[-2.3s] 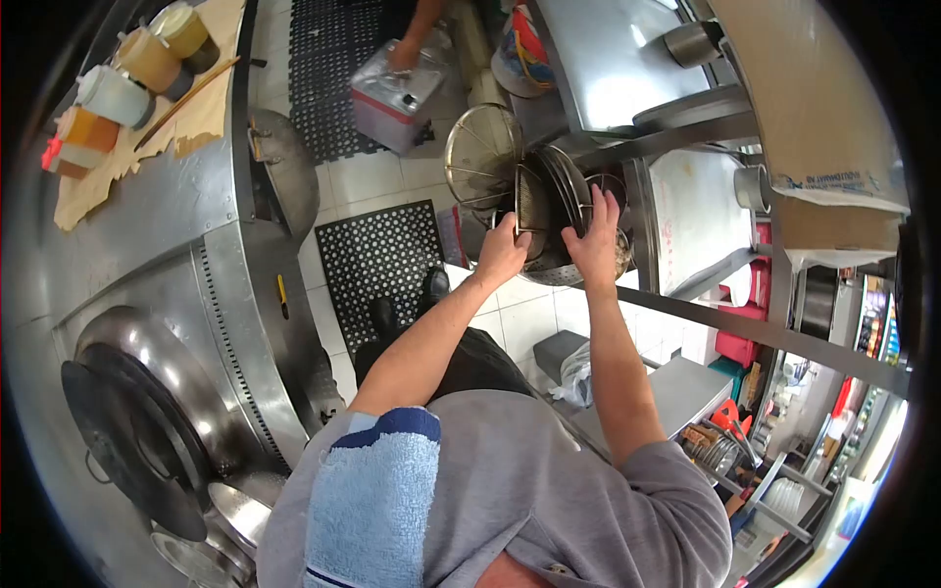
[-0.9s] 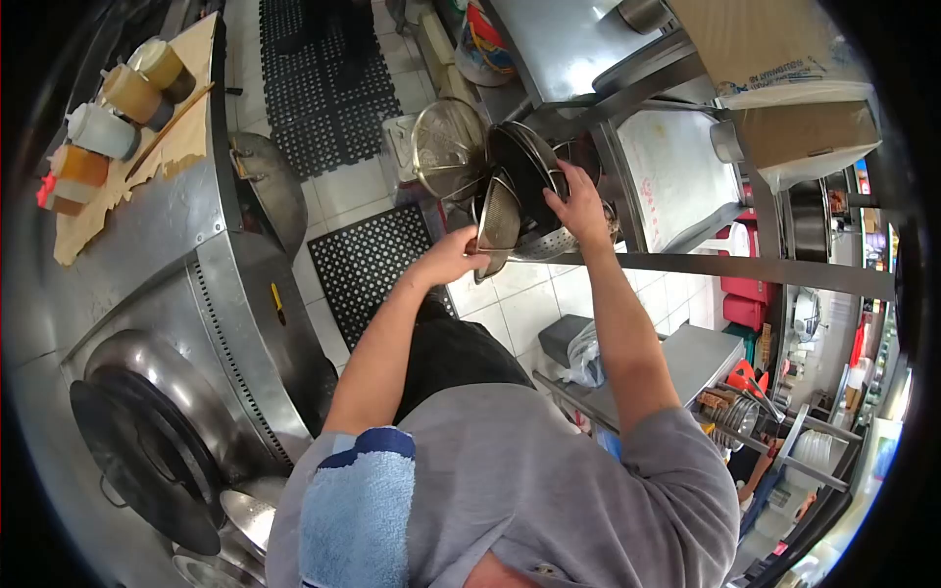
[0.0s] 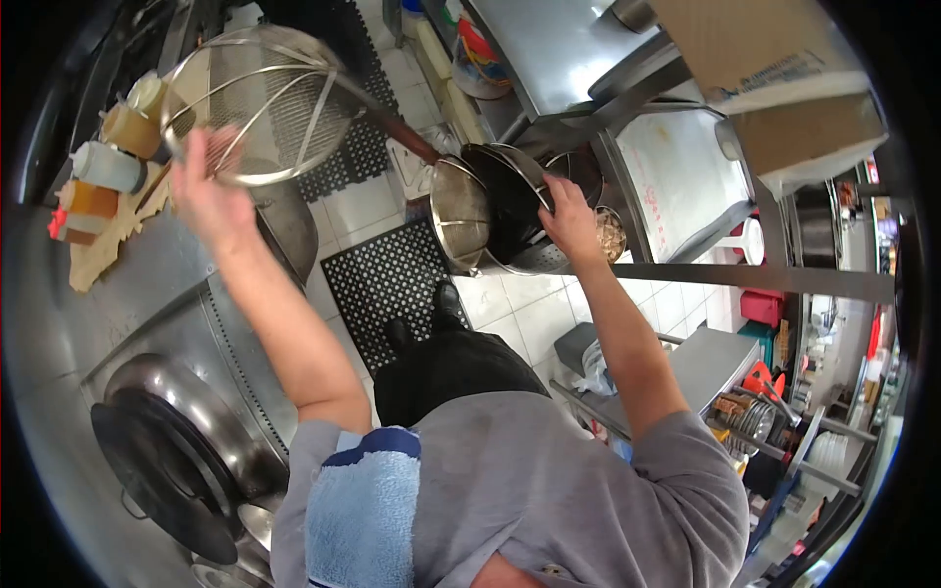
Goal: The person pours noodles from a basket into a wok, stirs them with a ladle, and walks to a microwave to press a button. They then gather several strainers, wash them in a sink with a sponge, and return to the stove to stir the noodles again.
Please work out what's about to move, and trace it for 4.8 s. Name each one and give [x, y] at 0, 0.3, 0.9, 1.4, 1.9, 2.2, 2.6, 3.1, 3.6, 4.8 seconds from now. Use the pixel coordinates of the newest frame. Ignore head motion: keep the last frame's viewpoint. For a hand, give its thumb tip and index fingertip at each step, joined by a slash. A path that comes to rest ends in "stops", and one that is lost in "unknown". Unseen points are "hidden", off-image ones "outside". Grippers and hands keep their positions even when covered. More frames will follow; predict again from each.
large wire skimmer with wooden handle: [265, 110] [185, 161] [287, 194] [210, 207] [208, 372] [208, 402] [215, 389] [234, 387] [224, 402] [181, 394]
fine mesh strainer with metal handle: hidden hidden hidden hidden hidden hidden hidden hidden [477, 190] [537, 231]
bunch of metal strainers: [509, 188] [501, 179] [460, 171] [460, 171] [460, 171] [460, 171] [444, 184] [466, 189] [473, 183] [473, 183]
left hand: [194, 136]/[203, 134] [89, 248]/[95, 225] [179, 317]/[228, 230] [373, 307]/[374, 308] [349, 380]/[353, 388] [349, 406]/[349, 407] [353, 394]/[358, 398] [353, 398]/[361, 402] [341, 412]/[351, 416] [335, 444]/[348, 448]
right hand: [543, 210]/[550, 178] [527, 213]/[537, 177] [466, 316]/[478, 313] [459, 322]/[463, 295] [556, 186]/[550, 177] [531, 148]/[520, 140] [436, 151]/[424, 145] [492, 167]/[449, 169] [501, 177]/[486, 175] [714, 246]/[699, 256]

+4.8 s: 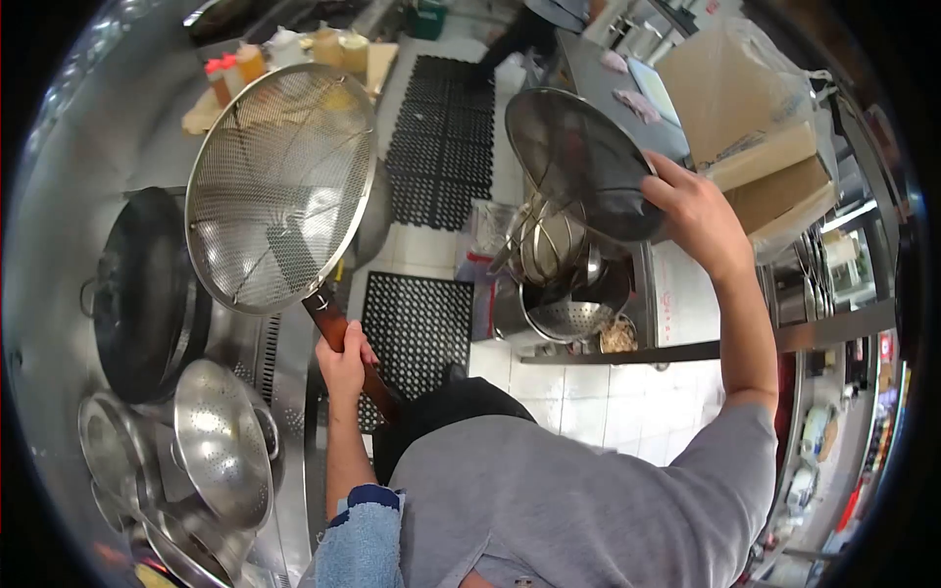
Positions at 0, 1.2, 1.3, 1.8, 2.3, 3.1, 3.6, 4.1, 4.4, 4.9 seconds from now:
large wire skimmer with wooden handle: [282, 194] hidden hidden hidden outside hidden hidden hidden hidden hidden
left hand: [355, 320]/[359, 335] outside unknown

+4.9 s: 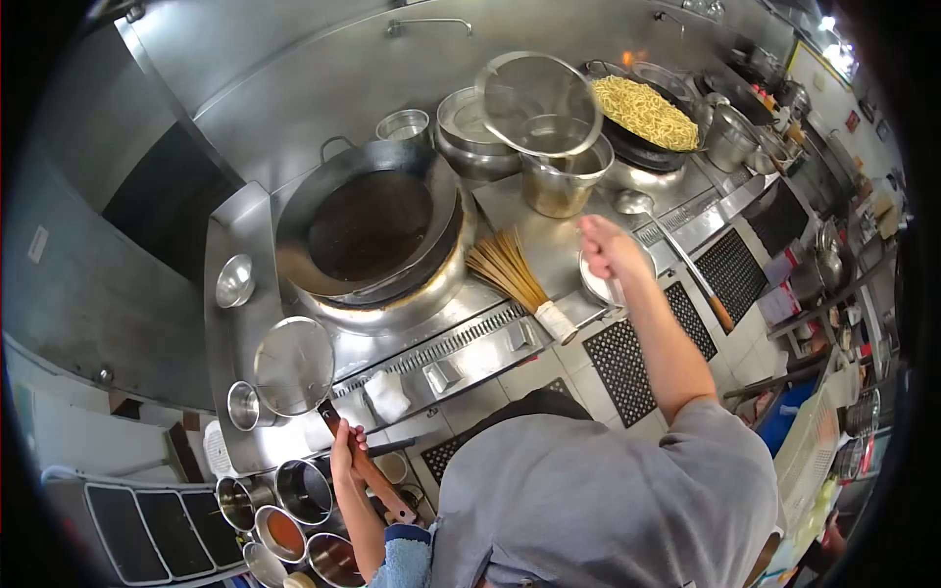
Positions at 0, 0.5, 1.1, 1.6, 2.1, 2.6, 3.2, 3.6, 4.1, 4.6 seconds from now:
large wire skimmer with wooden handle: [296, 367] [312, 366] [312, 361] [312, 360] [312, 360] [312, 360] [312, 359] [311, 359] [296, 360] [234, 352]
fine mesh strainer with metal handle: [538, 106] [432, 113] [359, 201] [343, 226] [419, 111] [395, 199] [327, 228] [312, 146] [242, 208] [389, 74]
left hand: [341, 416]/[351, 429] [370, 448]/[350, 454] [360, 478]/[335, 472] [419, 447]/[412, 443] [433, 476]/[433, 476] [458, 535]/[462, 536] [351, 521]/[375, 510] [349, 510]/[376, 502] [367, 476]/[371, 484] [371, 490]/[368, 487]
right hand: [587, 224]/[580, 227] [530, 203]/[525, 197] [444, 213]/[439, 210] [457, 249]/[445, 247] [526, 159]/[515, 147] [505, 192]/[488, 190] [459, 245]/[442, 243] [400, 162]/[396, 154] [314, 155]/[315, 153] [481, 130]/[468, 130]

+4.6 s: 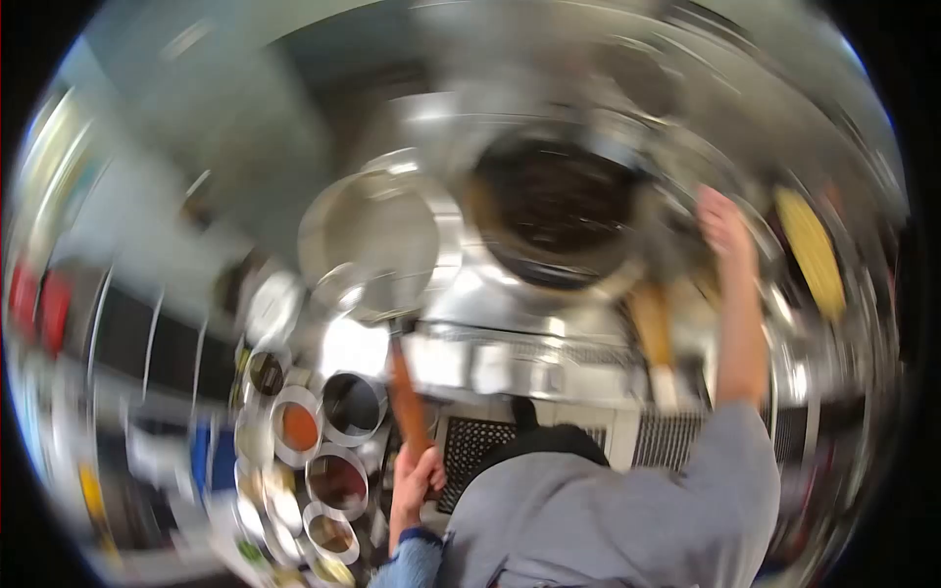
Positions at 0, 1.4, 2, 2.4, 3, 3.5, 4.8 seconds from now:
large wire skimmer with wooden handle: [370, 247] [844, 192] [844, 189] [880, 245] hidden hidden hidden
fine mesh strainer with metal handle: [640, 81] [753, 232] [753, 232] [753, 232] [753, 232] hidden hidden
long ladle with wooden grip: hidden [755, 377] [728, 353] stops
left hand: [437, 453]/[433, 446] [786, 449]/[786, 443] [807, 426]/[808, 418] [838, 421]/[839, 411] [875, 438]/[873, 438] [880, 419]/[878, 419] unknown
right hand: [714, 197]/[702, 188] [754, 474]/[760, 468] [731, 469]/[732, 454] [793, 461]/[790, 459] [753, 536]/[750, 538] [816, 499]/[813, 500] [823, 493]/[821, 490]

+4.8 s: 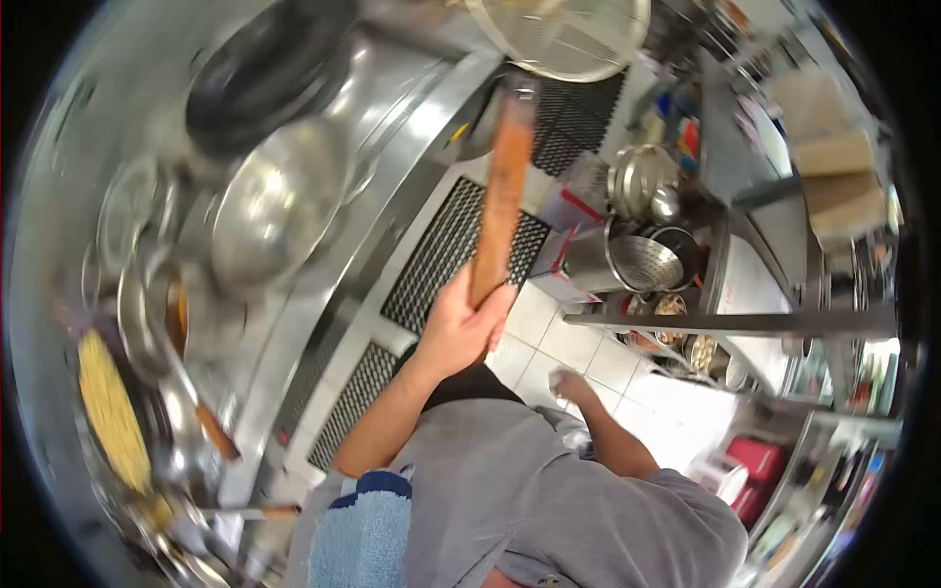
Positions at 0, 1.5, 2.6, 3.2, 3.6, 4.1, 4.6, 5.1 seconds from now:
large wire skimmer with wooden handle: [556, 32] outside outside outside outside stops
left hand: [511, 292]/[506, 279] outside outside outside outside outside outside outside
right hand: [555, 385]/[549, 377] [650, 110]/[650, 119] [673, 14]/[675, 18] outside outside outside outside outside

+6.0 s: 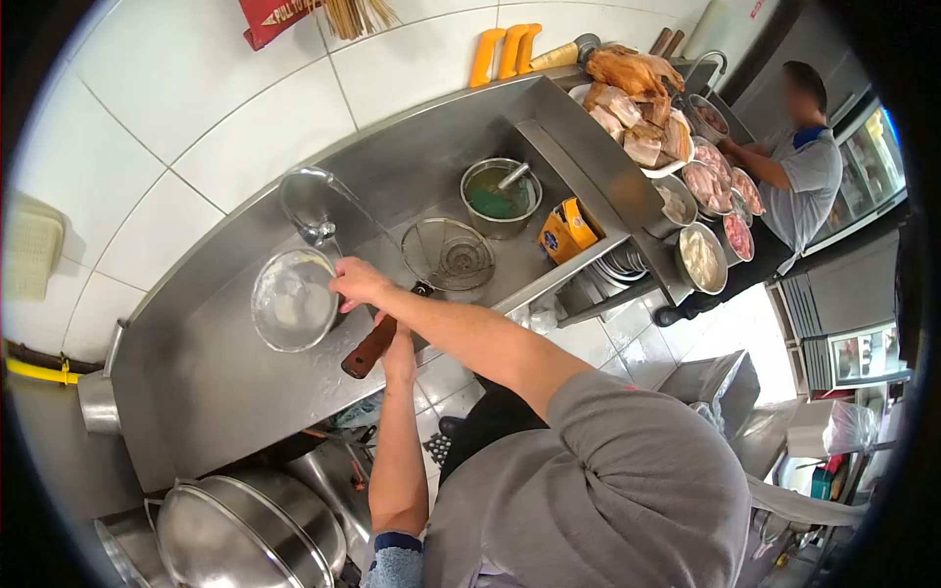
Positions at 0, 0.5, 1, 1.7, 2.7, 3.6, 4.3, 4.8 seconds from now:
large wire skimmer with wooden handle: [445, 256] [451, 207] [443, 195] [468, 245] [504, 214] [490, 215] [500, 208] [488, 209]
gray scouring sponge: hidden hidden [509, 197] [389, 286] [411, 244] [413, 256] [408, 259] [396, 269]
left hand: [401, 313]/[396, 305] [363, 198]/[368, 198] [328, 201]/[312, 202] [347, 293]/[356, 279] [381, 234]/[385, 210] [358, 220]/[363, 204] [386, 211]/[391, 210] [369, 252]/[377, 243]
right hand: [330, 280]/[337, 285] [511, 195]/[513, 195] [512, 188]/[515, 190] [408, 279]/[399, 271] [417, 241]/[398, 227] [416, 274]/[400, 231] [407, 279]/[394, 246] [397, 290]/[382, 262]

